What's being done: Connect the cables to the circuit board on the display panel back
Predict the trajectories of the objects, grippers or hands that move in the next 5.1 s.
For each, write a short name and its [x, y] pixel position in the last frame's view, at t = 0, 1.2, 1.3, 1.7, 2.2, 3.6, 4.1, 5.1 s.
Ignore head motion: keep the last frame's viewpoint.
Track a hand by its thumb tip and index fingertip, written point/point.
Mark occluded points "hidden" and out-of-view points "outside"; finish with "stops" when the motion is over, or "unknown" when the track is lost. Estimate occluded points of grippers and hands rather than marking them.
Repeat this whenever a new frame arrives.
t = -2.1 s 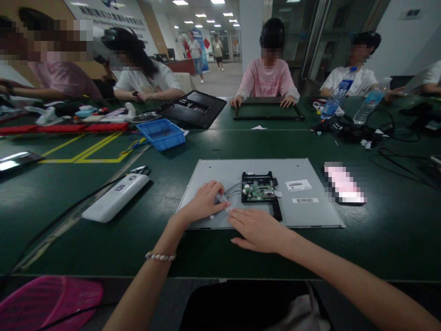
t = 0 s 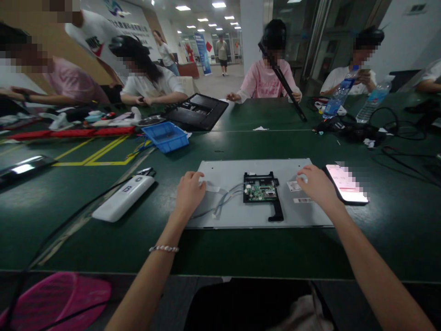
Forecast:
small white tape piece: [252, 174] hidden hidden [285, 171] [279, 173] [279, 173] [276, 174] [248, 173]
left hand: [205, 182]/[206, 178] [253, 168]/[257, 167] [259, 164]/[263, 162] [284, 170]/[285, 171] [225, 173]/[231, 172] [250, 203]/[250, 169] stops
right hand: [300, 178]/[297, 176] [298, 177]/[296, 177] [298, 177]/[296, 177] [299, 178]/[296, 178] [297, 179]/[295, 179] [287, 179]/[284, 174] [280, 174]/[281, 178] [252, 176]/[251, 177]

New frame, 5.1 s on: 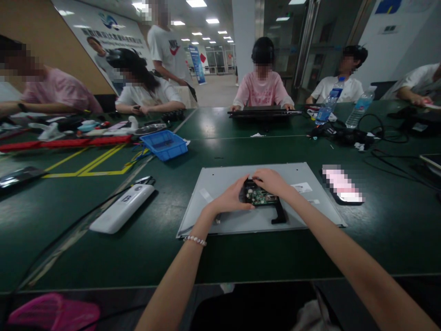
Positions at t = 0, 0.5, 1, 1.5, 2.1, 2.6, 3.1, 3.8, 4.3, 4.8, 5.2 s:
small white tape piece: hidden hidden [294, 188] [282, 194] [280, 194] [280, 194] [280, 195] [281, 194] [289, 188] stops
left hand: [253, 208]/[250, 174] [252, 208]/[249, 175] [252, 208]/[249, 175] [258, 200]/[256, 174] [279, 202]/[284, 199] [275, 195]/[282, 189] [253, 177]/[255, 175] [252, 169]/[251, 172] [241, 171]/[242, 169] [212, 183]/[211, 177] [206, 195]/[213, 188]
right hand: [255, 180]/[253, 181] [295, 180]/[290, 175] [299, 190]/[296, 189] [286, 192]/[283, 192] [283, 194]/[279, 193] [286, 193]/[282, 193] [292, 189]/[286, 188] [282, 197]/[279, 191] [294, 189]/[293, 191] [298, 188]/[296, 186] [295, 192]/[292, 189]

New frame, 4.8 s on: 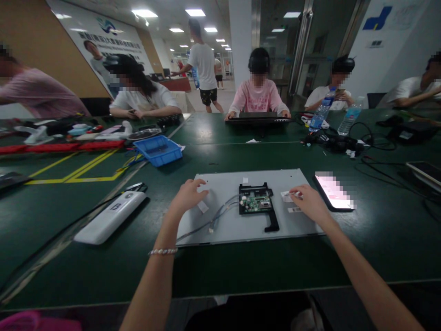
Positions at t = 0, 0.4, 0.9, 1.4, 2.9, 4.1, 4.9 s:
long white tape strip: [203, 206] [203, 206] [206, 199] stops
small white tape piece: [285, 195] [284, 196] [298, 195] hidden hidden hidden [295, 191]
left hand: [207, 191]/[206, 185] [200, 203]/[208, 196] [205, 194]/[213, 190] [241, 205]/[241, 181] [247, 220]/[245, 184] stops
right hand: [292, 196]/[290, 194] [289, 200]/[286, 197] [297, 196]/[295, 192] [293, 193]/[290, 188] [250, 187]/[251, 190] [249, 188]/[247, 190] [295, 193]/[290, 185]

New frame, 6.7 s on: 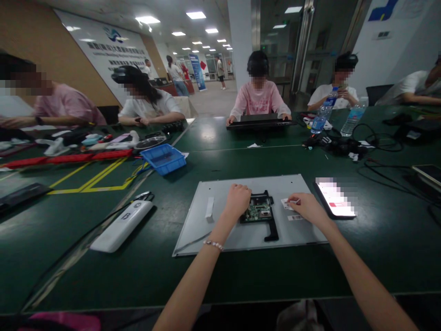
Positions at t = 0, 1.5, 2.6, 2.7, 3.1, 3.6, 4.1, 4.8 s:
long white tape strip: [209, 208] [209, 208] [209, 208] [209, 208] [209, 208] [209, 208] [211, 207] [220, 225]
small white tape piece: [285, 202] [274, 210] [274, 207] [275, 208] stops
smartphone with lit screen: [336, 199] [336, 199] [336, 199] [336, 199] [336, 199] [336, 199] [336, 199] [329, 191]
left hand: [247, 194]/[249, 198] [268, 220]/[273, 213] [266, 218]/[272, 211] [266, 217]/[272, 211] [266, 218]/[273, 208] [215, 201]/[217, 190] [213, 199]/[214, 198] [218, 209]/[218, 209]
right hand: [290, 203]/[287, 203] [275, 210]/[272, 210] [279, 206]/[274, 205] [280, 203]/[275, 203] [283, 198]/[278, 196] [284, 199]/[279, 198] [285, 200]/[279, 200] [319, 193]/[339, 178]

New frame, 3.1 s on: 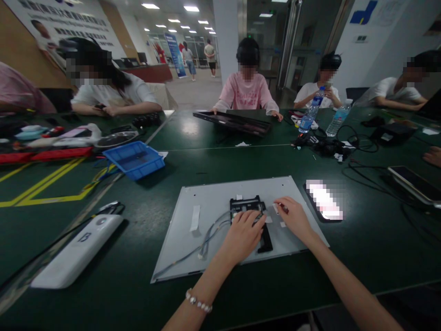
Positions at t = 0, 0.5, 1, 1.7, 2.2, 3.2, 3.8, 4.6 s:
long white tape strip: [195, 218] [195, 218] [199, 219] [210, 239] [210, 237] stops
smartphone with lit screen: [324, 200] [324, 200] [324, 200] [320, 195] [324, 188] [328, 191] [329, 196] [334, 211]
left hand: [262, 231]/[269, 220] [203, 213]/[205, 200] [200, 211]/[202, 209] [207, 224]/[207, 223] [207, 223]/[206, 223] [207, 225]/[207, 224] [206, 226]/[207, 225] [205, 228]/[205, 222]
right hand: [278, 206]/[273, 204] [279, 208]/[274, 207] [280, 209]/[274, 209] [312, 200]/[331, 184] [320, 198]/[342, 180] [322, 202]/[342, 186] [322, 205]/[342, 191] [286, 217]/[281, 206]

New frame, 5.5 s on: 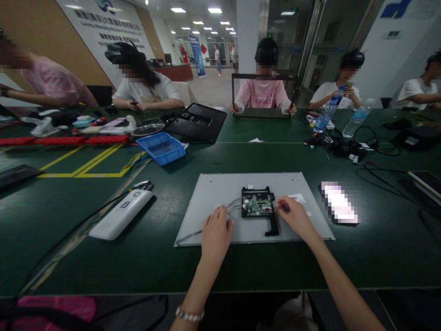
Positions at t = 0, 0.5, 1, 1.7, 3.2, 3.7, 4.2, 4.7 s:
long white tape strip: [223, 211] [219, 211] [217, 203] [215, 193] stops
small white tape piece: [250, 187] [250, 187] [250, 187] [250, 187] [250, 187] [283, 187] [261, 190] hidden
left hand: [228, 220]/[230, 209] [234, 226]/[236, 221] [220, 203]/[225, 204] [217, 206]/[221, 206] stops
right hand: [280, 210]/[277, 205] [299, 202]/[303, 189] [260, 189]/[257, 183] [278, 181]/[274, 180] [295, 191]/[293, 187] [286, 188]/[281, 187] [265, 191]/[262, 192] [265, 191]/[263, 192]

